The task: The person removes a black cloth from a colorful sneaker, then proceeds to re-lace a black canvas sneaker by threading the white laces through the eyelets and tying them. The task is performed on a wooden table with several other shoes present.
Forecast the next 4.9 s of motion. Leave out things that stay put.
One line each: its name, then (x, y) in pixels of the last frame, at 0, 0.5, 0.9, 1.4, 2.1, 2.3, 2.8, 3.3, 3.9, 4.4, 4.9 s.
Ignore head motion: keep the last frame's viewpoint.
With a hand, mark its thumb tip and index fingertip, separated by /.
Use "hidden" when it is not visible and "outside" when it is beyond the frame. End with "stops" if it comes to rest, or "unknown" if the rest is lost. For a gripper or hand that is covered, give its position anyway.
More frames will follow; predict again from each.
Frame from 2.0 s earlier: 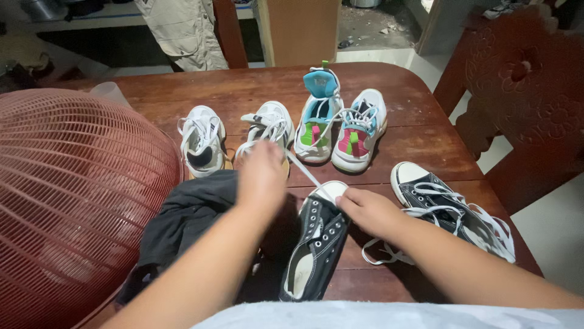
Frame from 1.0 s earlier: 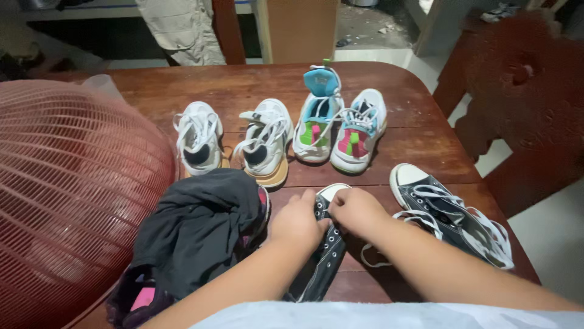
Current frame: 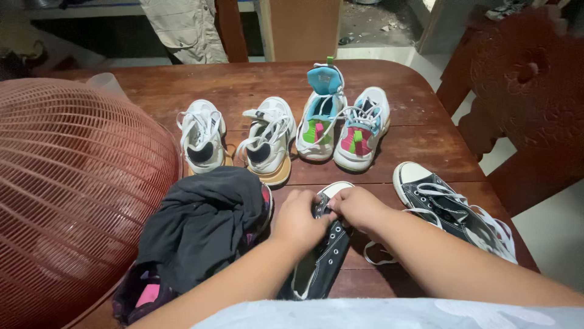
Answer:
black canvas sneaker: (327, 245) (325, 247) (326, 253) (330, 262) (326, 267) (327, 268) (338, 266) (351, 269) (366, 268) (369, 286) (345, 298)
white shoelace: (372, 249) (318, 208) (316, 212) (316, 215) (317, 218) (314, 215) (276, 197) (263, 212) (303, 204) (379, 198) (410, 222)
left hand: (330, 218)/(315, 206) (310, 209)/(311, 206) (309, 216)/(308, 213) (310, 223)/(310, 213) (306, 221)/(308, 217) (306, 217)/(305, 213) (191, 155)/(191, 153) (187, 168)/(187, 153) (270, 191)/(265, 193) (337, 255)/(309, 231) (314, 214)/(302, 222)
right hand: (331, 204)/(331, 213) (325, 210)/(328, 219) (325, 221)/(329, 226) (326, 223)/(330, 229) (320, 222)/(325, 220) (318, 221)/(324, 216) (339, 250)/(369, 200) (353, 243)/(373, 209) (357, 243)/(376, 215) (429, 178)/(431, 156) (485, 160)/(489, 167)

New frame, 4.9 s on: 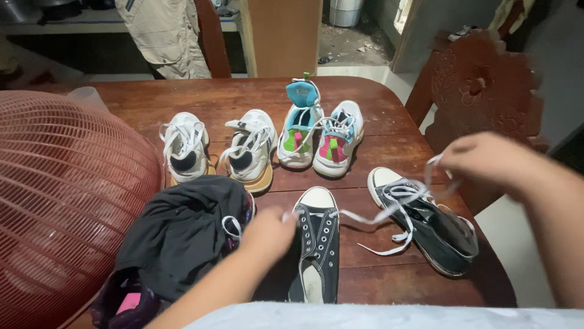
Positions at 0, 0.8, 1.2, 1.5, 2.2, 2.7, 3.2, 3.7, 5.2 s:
white shoelace: (379, 218) (325, 202) (294, 199) (308, 173) (280, 220) (286, 200) (281, 197) (286, 189) (251, 202)
left hand: (294, 214)/(283, 223) (315, 169)/(317, 206) (302, 170)/(311, 187) (278, 188)/(268, 207) (241, 192)/(246, 209) (268, 201)/(275, 217) (221, 195)/(223, 213) (217, 196)/(210, 214) (135, 145)/(136, 158)
right hand: (437, 161)/(442, 168) (319, 176)/(315, 196) (307, 200)/(296, 183) (344, 159)/(333, 153) (356, 206)/(355, 165) (310, 193)/(313, 188) (331, 198)/(338, 196) (360, 178)/(368, 176) (341, 203)/(341, 206)

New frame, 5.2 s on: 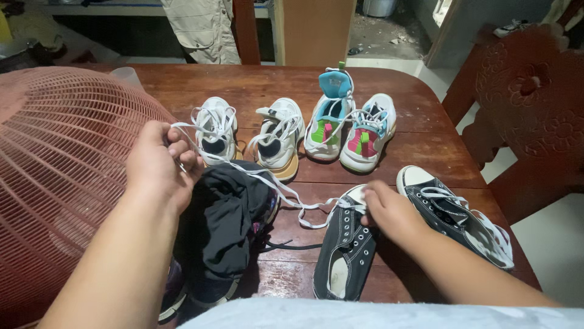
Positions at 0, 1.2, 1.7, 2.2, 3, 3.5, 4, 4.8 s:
black canvas sneaker: (349, 243) (359, 238) (354, 239) (353, 242) (356, 237) (362, 238) stops
white shoelace: (278, 189) (281, 171) (270, 186) (292, 206) (310, 215) (313, 217) (321, 211) (340, 238)
left hand: (170, 125)/(170, 138) (155, 121)/(158, 134) (155, 127)/(160, 139) (257, 166)/(264, 176) (291, 205)/(293, 227) (300, 207)/(301, 221) (305, 197)/(307, 209) (334, 235)/(337, 241)
right hand: (367, 197)/(366, 200) (396, 183)/(403, 168) (334, 222)/(340, 190) (316, 212)/(320, 209) (341, 232)/(343, 216) (362, 153)/(358, 149) (488, 61)/(489, 62) (346, 227)/(341, 239)

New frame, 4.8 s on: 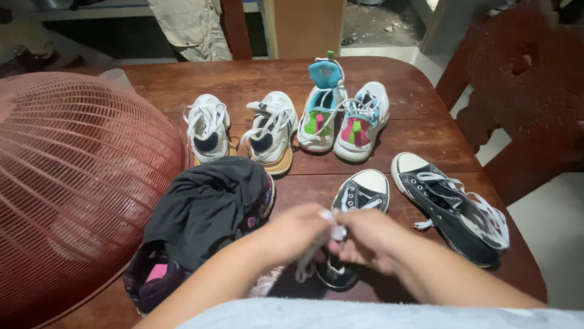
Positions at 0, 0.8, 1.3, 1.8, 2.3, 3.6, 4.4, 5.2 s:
white shoelace: (332, 227) (342, 233) (384, 203) (388, 215) (381, 208) (351, 216) (347, 193) (378, 193)
left hand: (325, 224)/(329, 230) (317, 196)/(323, 200) (295, 181)/(292, 174) (266, 150)/(258, 155) (232, 121)/(237, 124) (351, 198)/(338, 209) (332, 175)/(333, 190) (375, 198)/(368, 202)
right hand: (338, 216)/(334, 228) (366, 235)/(365, 246) (508, 182)/(507, 192) (559, 224)/(576, 198) (549, 197)/(553, 211) (365, 207)/(365, 219) (370, 213)/(372, 199) (386, 210)/(385, 182)

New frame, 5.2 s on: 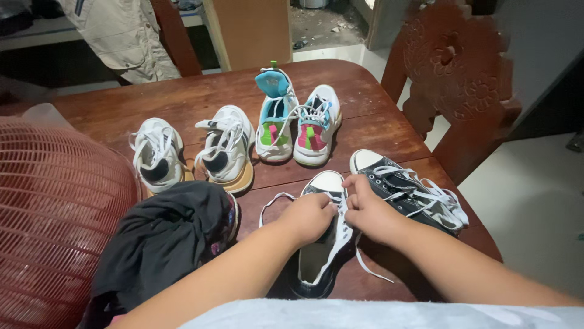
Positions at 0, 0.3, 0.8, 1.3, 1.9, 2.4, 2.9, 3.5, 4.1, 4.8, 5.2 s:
black canvas sneaker: (324, 234) (326, 233) (326, 233) (325, 235) (324, 235) (323, 236) (300, 236) (295, 239) (290, 246) (288, 250) (288, 251)
white shoelace: (338, 201) (340, 199) (343, 201) (346, 205) (346, 205) (374, 223) (382, 225) (341, 212) (322, 206) (352, 209) (341, 225)
left hand: (335, 207)/(330, 212) (331, 206)/(329, 207) (331, 213)/(332, 211) (335, 214)/(336, 212) (342, 213)/(338, 211) (314, 227)/(308, 194) (281, 212)/(265, 199) (285, 215)/(268, 204) (273, 224)/(278, 218) (269, 242)/(270, 229) (272, 239)/(271, 227)
right hand: (348, 217)/(344, 189) (349, 218)/(343, 191) (350, 219)/(343, 193) (349, 208)/(353, 195) (349, 212)/(349, 214) (428, 242)/(437, 240) (504, 264)/(517, 273) (372, 265)/(363, 253) (332, 173)/(337, 173) (381, 53)/(387, 47) (344, 180)/(344, 186)

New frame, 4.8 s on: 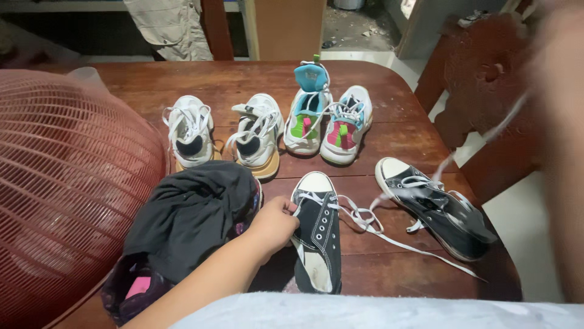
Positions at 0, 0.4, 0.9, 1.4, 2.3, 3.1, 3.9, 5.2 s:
black canvas sneaker: (317, 232) (317, 233) (318, 236) (318, 236) (312, 231) (314, 231) (314, 235) (326, 207)
white shoelace: (388, 199) (368, 216) (359, 212) (355, 214) (300, 200) (300, 202) (359, 219) (343, 196)
left hand: (297, 223)/(298, 211) (300, 221)/(299, 210) (351, 178)/(348, 196) (339, 201)/(329, 199) (290, 215)/(291, 208) (296, 205)/(296, 203) (289, 230)/(284, 227) (291, 217)/(286, 218)
right hand: (443, 52)/(448, 47) (376, 174)/(374, 180) (358, 218)/(341, 141) (343, 211)/(337, 206) (308, 200)/(315, 203) (303, 202)/(310, 207) (289, 229)/(300, 224) (295, 257)/(283, 247)

